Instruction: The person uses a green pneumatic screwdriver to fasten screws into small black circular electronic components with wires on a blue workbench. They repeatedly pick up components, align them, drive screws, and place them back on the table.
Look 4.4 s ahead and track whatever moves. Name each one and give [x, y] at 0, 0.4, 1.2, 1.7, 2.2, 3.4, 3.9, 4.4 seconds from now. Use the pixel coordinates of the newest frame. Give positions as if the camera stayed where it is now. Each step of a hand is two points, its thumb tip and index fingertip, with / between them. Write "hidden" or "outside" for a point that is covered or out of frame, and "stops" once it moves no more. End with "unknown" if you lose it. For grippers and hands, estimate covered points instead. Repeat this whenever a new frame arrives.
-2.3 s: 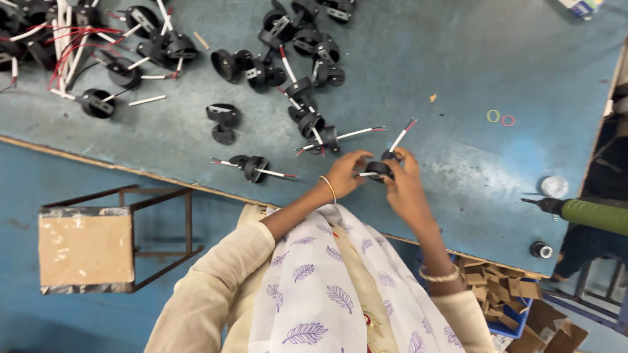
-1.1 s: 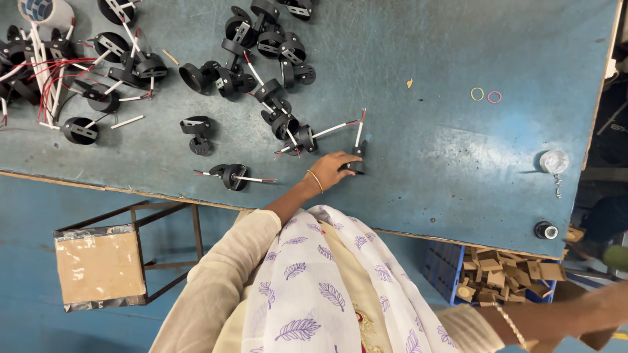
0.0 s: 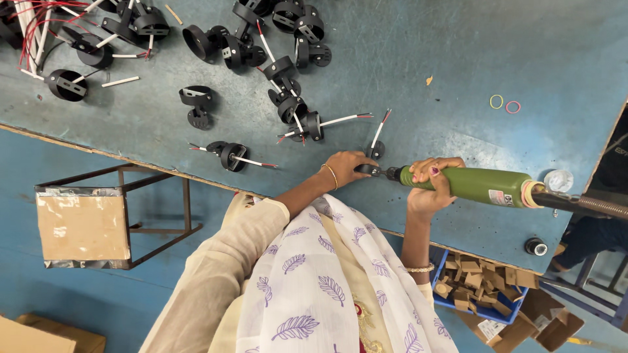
green pneumatic screwdriver: [465, 183] [461, 183] [456, 184] [488, 193] [522, 199] [474, 167] [469, 170] [452, 178]
black round component with wires: [371, 162] [371, 163] [372, 163] [368, 158] [378, 150] [378, 158] stops
left hand: [368, 178]/[376, 165] [368, 178]/[376, 165] [369, 177]/[374, 164] [363, 166]/[370, 153] [354, 159]/[363, 139] [376, 174]/[382, 161] stops
right hand: [436, 169]/[439, 169] [427, 175]/[430, 171] [422, 177]/[427, 172] [457, 181]/[459, 175] [491, 184]/[494, 180] [444, 158]/[447, 158] [440, 158]/[445, 157] [426, 164]/[432, 164]

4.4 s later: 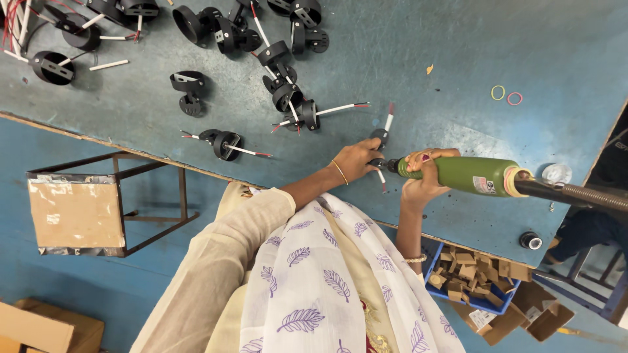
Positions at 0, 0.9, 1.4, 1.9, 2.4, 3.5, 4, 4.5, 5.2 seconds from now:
green pneumatic screwdriver: [453, 172] [519, 183] [502, 164] [492, 191] [536, 201] hidden hidden [497, 294] [497, 294]
black round component with wires: [377, 153] [197, 111] [128, 94] [122, 63] [111, 51] stops
black round component without wires: [189, 91] [189, 91] [189, 91] [189, 91] [194, 92] [209, 190] [216, 184] [209, 178] [182, 181]
left hand: [375, 171]/[380, 158] [221, 118]/[203, 99] [142, 88]/[124, 91] [136, 59]/[128, 54] [217, 104]/[187, 86] [246, 192]/[233, 169] [254, 193]/[226, 143] [226, 163]/[237, 137] [225, 152]/[230, 127]
right hand: [427, 157]/[433, 157] [564, 184]/[560, 181] [517, 163]/[521, 161] [511, 192]/[509, 189] [553, 208]/[552, 198] [264, 161]/[263, 148] [267, 166]/[266, 142] [256, 172]/[262, 135] [241, 173]/[243, 138]

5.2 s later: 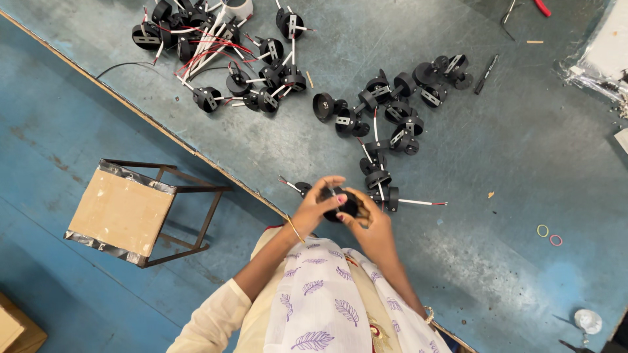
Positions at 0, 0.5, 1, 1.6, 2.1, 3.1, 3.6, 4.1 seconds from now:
black round component without wires: [339, 204] [290, 150] [285, 149] stops
black round component with wires: [304, 189] [304, 189] [318, 195] [333, 197] [333, 199] [336, 205] stops
left hand: [340, 196]/[341, 180] [305, 148]/[281, 134] [298, 194]/[299, 192] [325, 197]/[318, 182] [320, 189]/[325, 187] [330, 199]/[335, 192] [326, 210]/[326, 197] [322, 210]/[323, 200]
right hand: [342, 216]/[351, 191] [324, 206]/[328, 182] [319, 205]/[323, 190] [338, 205]/[336, 195] [345, 205]/[338, 189] [336, 211]/[341, 201] [332, 212]/[336, 202] [328, 213]/[330, 203]

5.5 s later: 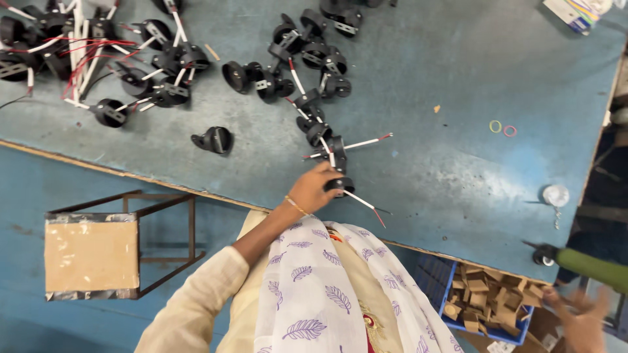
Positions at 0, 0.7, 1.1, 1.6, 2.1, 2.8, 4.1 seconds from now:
green pneumatic screwdriver: [594, 268] [524, 185] [512, 182] [515, 181] [512, 182] [512, 190] [555, 193]
black round component with wires: [339, 183] [382, 182] [385, 181] [385, 181] [385, 182] [384, 181] [389, 177]
left hand: [341, 193]/[342, 177] [381, 197]/[386, 185] [384, 194]/[389, 183] [383, 194]/[389, 183] [384, 193]/[388, 183] [383, 193]/[387, 183] [387, 193]/[389, 178]
right hand: [549, 277]/[566, 266] [474, 178]/[477, 177] [450, 180]/[452, 180] [451, 180]/[452, 181] [452, 178]/[453, 180] [450, 181]/[454, 183] [480, 180]/[485, 180]

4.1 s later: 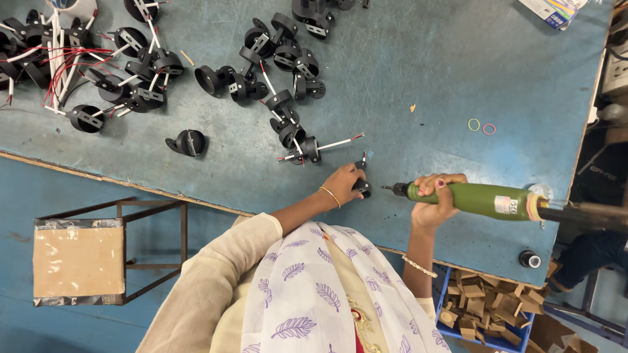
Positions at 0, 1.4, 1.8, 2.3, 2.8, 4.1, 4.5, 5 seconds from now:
green pneumatic screwdriver: [469, 197] [421, 163] [429, 175] [515, 219] [485, 216] [518, 220] [534, 203] [558, 212]
black round component with wires: [361, 180] [356, 181] [354, 184] [238, 146] [130, 124] [146, 129] stops
black round component with wires: [308, 150] [308, 150] [308, 150] [308, 150] [308, 150] [324, 149] [329, 163] [326, 163]
left hand: [360, 196]/[361, 181] [358, 194]/[361, 182] [357, 196]/[361, 183] [274, 147]/[268, 130] [145, 111]/[142, 116] [328, 162]/[332, 142] [331, 183]/[326, 152] [335, 180]/[324, 148]
right hand: [440, 182]/[444, 182] [399, 163]/[401, 163] [410, 170]/[414, 167] [508, 197]/[508, 200] [491, 201]/[493, 204] [493, 199]/[495, 202] [501, 184]/[507, 187] [518, 187]/[533, 180]

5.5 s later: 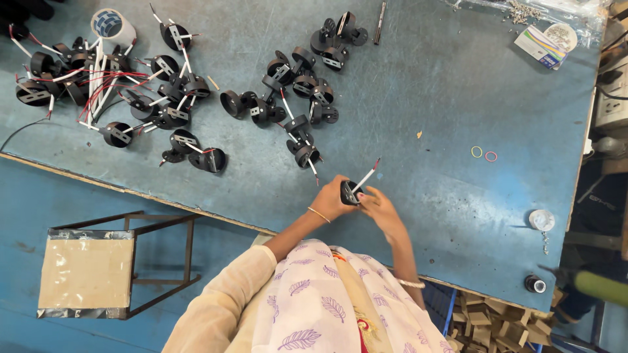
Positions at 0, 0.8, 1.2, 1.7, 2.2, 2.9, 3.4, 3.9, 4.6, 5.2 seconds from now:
black round component with wires: [350, 192] [345, 196] [340, 206] [347, 203] [362, 199] [370, 198] [364, 198] [361, 197] [351, 201] [350, 201]
left hand: [358, 209]/[347, 181] [339, 193]/[341, 185] [340, 198]/[340, 192] [345, 196]/[346, 188] [346, 177]/[350, 176] [343, 188]/[344, 185] [341, 191]/[341, 192] [339, 188]/[341, 189] [337, 182]/[335, 186] [338, 178]/[335, 183]
right hand: [362, 199]/[363, 192] [341, 202]/[346, 188] [343, 200]/[346, 193] [349, 207]/[351, 198] [371, 208]/[365, 199] [374, 211]/[371, 197] [369, 210]/[367, 198] [364, 209]/[360, 199] [353, 213]/[351, 195] [349, 211]/[357, 203]

